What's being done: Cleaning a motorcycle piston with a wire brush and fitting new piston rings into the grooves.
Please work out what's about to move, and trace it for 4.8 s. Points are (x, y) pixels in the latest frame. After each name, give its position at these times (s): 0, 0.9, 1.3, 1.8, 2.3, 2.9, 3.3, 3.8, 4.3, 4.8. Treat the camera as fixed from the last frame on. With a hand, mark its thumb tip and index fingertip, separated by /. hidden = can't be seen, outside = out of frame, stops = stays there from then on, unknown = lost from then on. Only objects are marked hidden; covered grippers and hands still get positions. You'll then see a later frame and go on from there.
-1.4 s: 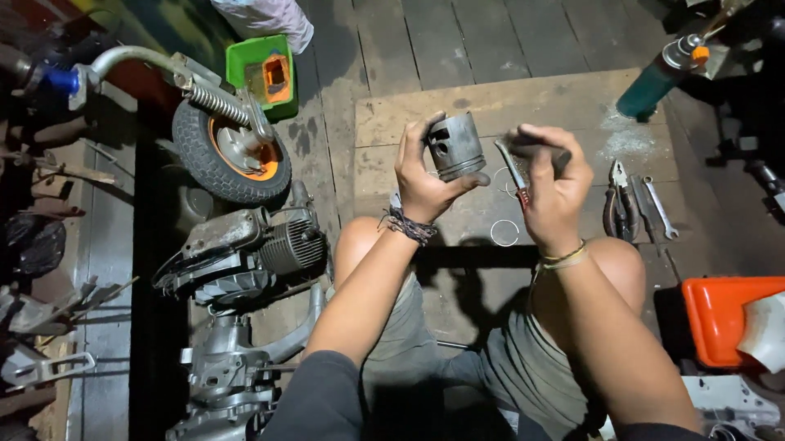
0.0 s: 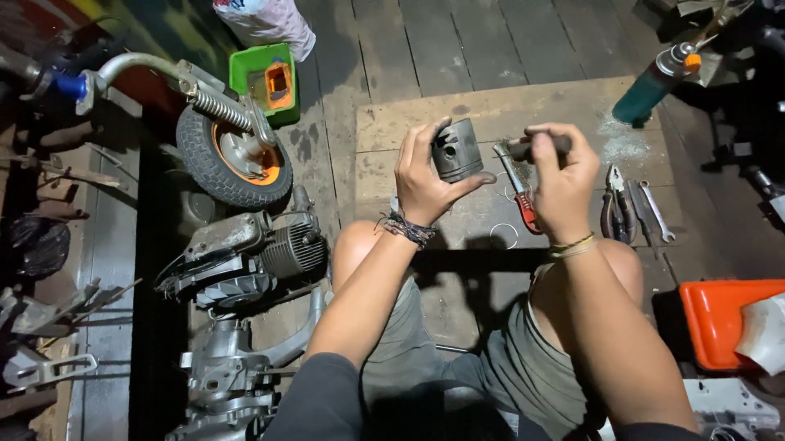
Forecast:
grey metal piston: (456, 151) (469, 152) (477, 163) (469, 167) (444, 149) (456, 144) (461, 152) (455, 154) (463, 159) (463, 160)
dark-handled wire brush: (538, 147) (538, 152) (556, 162) (506, 165) (491, 150) (516, 158) (517, 168) (513, 167) (527, 170) (528, 164)
left hand: (494, 176)/(445, 118) (506, 180)/(458, 117) (509, 192)/(466, 128) (503, 199)/(474, 139) (466, 179)/(428, 118) (480, 169)/(446, 109) (474, 172)/(463, 114) (466, 177)/(457, 119) (477, 185)/(460, 121) (479, 185)/(457, 132)
right hand: (541, 133)/(533, 130) (550, 134)/(531, 137) (559, 146)/(547, 143) (487, 168)/(493, 156) (483, 143)/(477, 143) (519, 143)/(509, 140) (490, 158)/(498, 152) (489, 158)/(495, 154) (500, 161)/(505, 159) (503, 156)/(509, 159)

